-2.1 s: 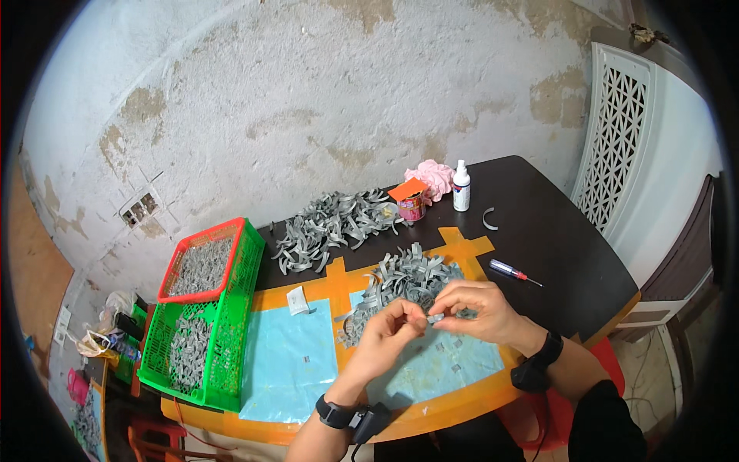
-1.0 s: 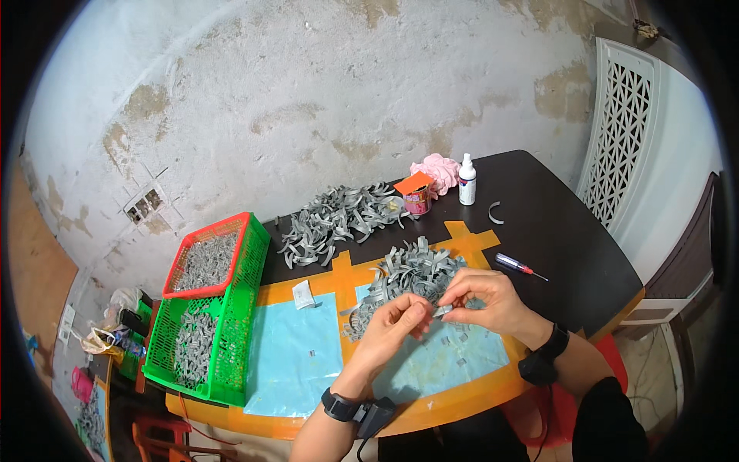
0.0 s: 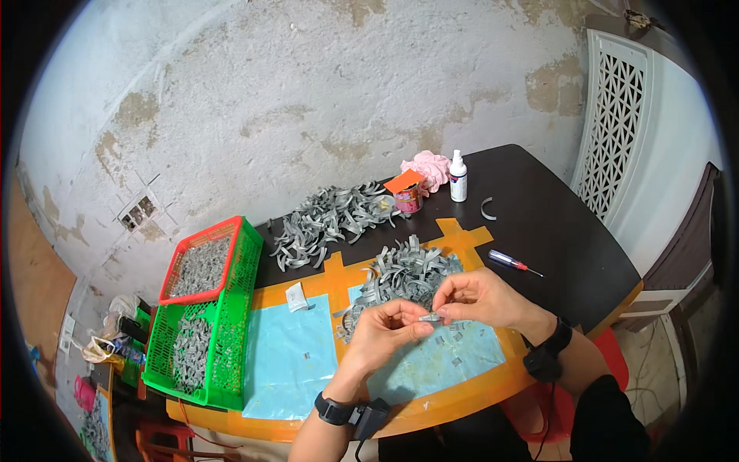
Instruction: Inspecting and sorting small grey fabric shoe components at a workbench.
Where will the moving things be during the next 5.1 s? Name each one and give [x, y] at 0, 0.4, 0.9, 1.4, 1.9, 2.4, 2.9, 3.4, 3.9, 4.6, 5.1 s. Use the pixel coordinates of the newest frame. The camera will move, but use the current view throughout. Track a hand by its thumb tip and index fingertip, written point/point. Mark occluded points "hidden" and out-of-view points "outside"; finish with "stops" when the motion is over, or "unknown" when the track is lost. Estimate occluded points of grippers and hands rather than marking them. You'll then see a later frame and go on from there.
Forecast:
small grey fabric strap: hidden hidden hidden hidden hidden hidden hidden hidden [433, 288] [428, 305] [428, 311]
left hand: [431, 326]/[428, 320] [425, 317]/[422, 315] [424, 318]/[421, 316] [425, 321]/[423, 321] [363, 294]/[363, 297] [201, 332]/[197, 333] [392, 310]/[390, 286] [409, 296]/[409, 293] [415, 325]/[408, 311] [412, 309]/[415, 297] [418, 313]/[423, 301]
right hand: [444, 316]/[437, 311] [437, 314]/[425, 306] [435, 319]/[428, 310] [436, 324]/[432, 313] [445, 299]/[440, 291] [458, 289]/[457, 281] [452, 289]/[453, 286] [454, 289]/[448, 268] [445, 290]/[443, 287] [437, 305]/[431, 298] [440, 309]/[435, 305]

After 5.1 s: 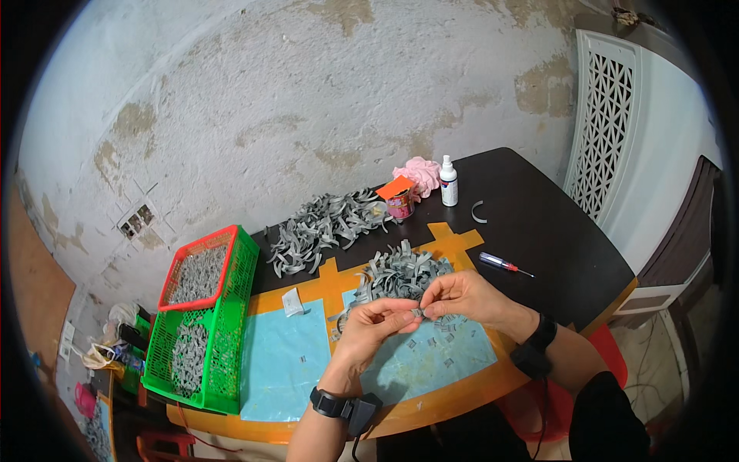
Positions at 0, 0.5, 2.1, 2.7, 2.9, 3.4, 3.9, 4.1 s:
right hand: [431, 311]/[425, 307] [432, 321]/[428, 312] [428, 309]/[426, 293] [439, 322]/[433, 324] [438, 316]/[433, 315] [434, 314]/[430, 312] stops

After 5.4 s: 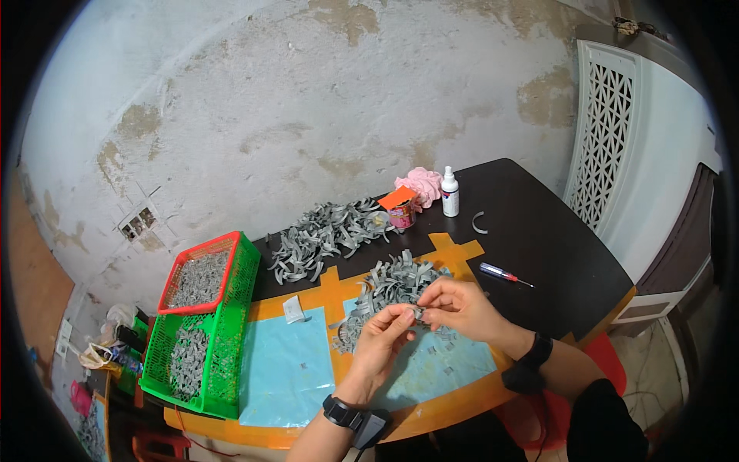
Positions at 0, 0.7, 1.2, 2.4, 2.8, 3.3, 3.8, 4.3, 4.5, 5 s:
left hand: [408, 314]/[414, 310] [406, 309]/[413, 311] [421, 327]/[424, 313] [411, 318]/[412, 307] [414, 318]/[414, 307] [419, 323]/[415, 307] stops
right hand: [427, 312]/[424, 308] [425, 319]/[425, 307] [429, 317]/[433, 309] [431, 322]/[422, 319] [428, 319]/[425, 315] [429, 311]/[426, 305] [431, 312]/[437, 293] [432, 314]/[434, 294] [433, 316]/[435, 296] [430, 320]/[433, 305]

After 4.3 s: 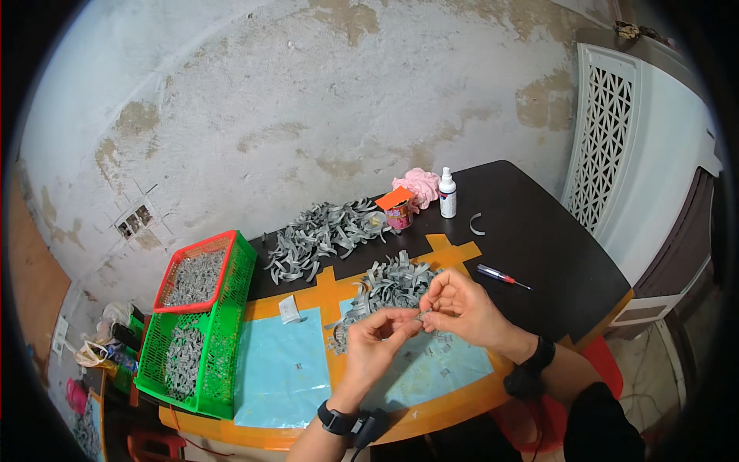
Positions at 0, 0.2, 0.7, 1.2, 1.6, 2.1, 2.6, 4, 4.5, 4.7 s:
left hand: [418, 325]/[417, 314] [417, 326]/[416, 316] [420, 327]/[417, 318] [417, 322]/[415, 314] [422, 324]/[421, 311] [418, 327]/[418, 315] [418, 330]/[418, 320] [413, 331]/[411, 326] stops
right hand: [430, 316]/[433, 296] [431, 318]/[434, 298] [428, 322]/[431, 307] [434, 314]/[439, 300] [434, 314]/[441, 302] [432, 316]/[436, 303] [432, 323]/[434, 304] [431, 323]/[439, 307] stops

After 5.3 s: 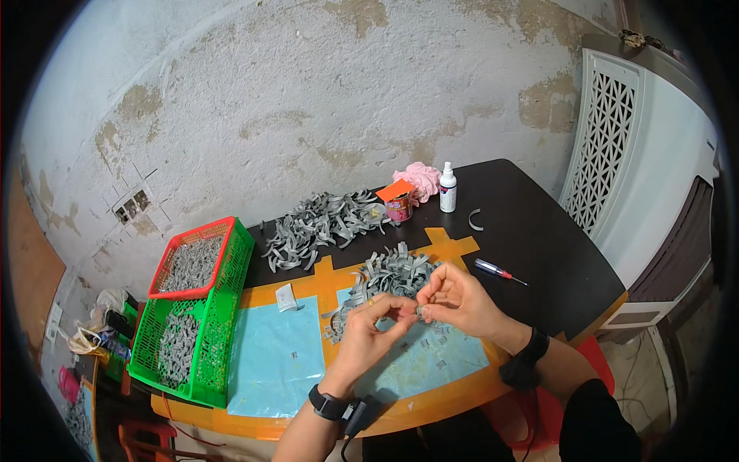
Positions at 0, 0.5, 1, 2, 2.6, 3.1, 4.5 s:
left hand: [414, 318]/[414, 309] [417, 323]/[418, 311] [419, 321]/[416, 312] [409, 322]/[409, 321] [400, 304]/[404, 303] [416, 315]/[416, 317] [408, 314]/[410, 319]
right hand: [428, 310]/[435, 291] [430, 312]/[435, 291] [428, 312]/[435, 293] [426, 316]/[427, 303] [428, 312]/[425, 301] [424, 313]/[417, 300] [418, 321]/[420, 309]

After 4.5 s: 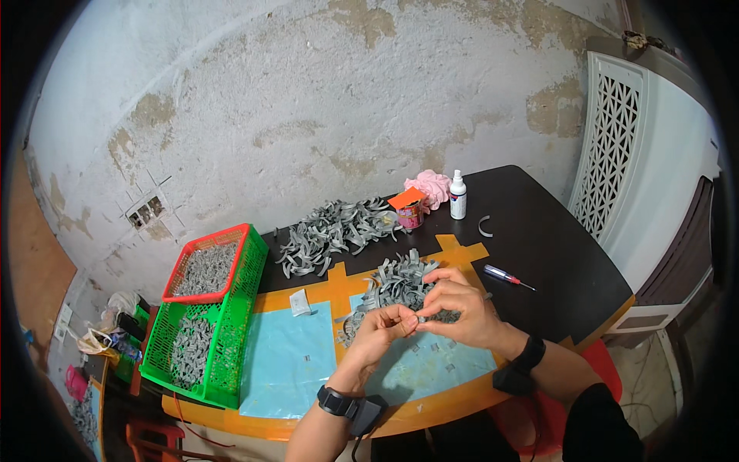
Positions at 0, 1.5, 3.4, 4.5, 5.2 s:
left hand: [417, 318]/[418, 323] [410, 352]/[407, 341] [416, 317]/[420, 309] [424, 327]/[423, 317] [423, 323]/[427, 313]
right hand: [426, 324]/[428, 313] [445, 292]/[449, 289] [436, 302]/[438, 299] [437, 323]/[432, 316] [439, 314]/[436, 302]

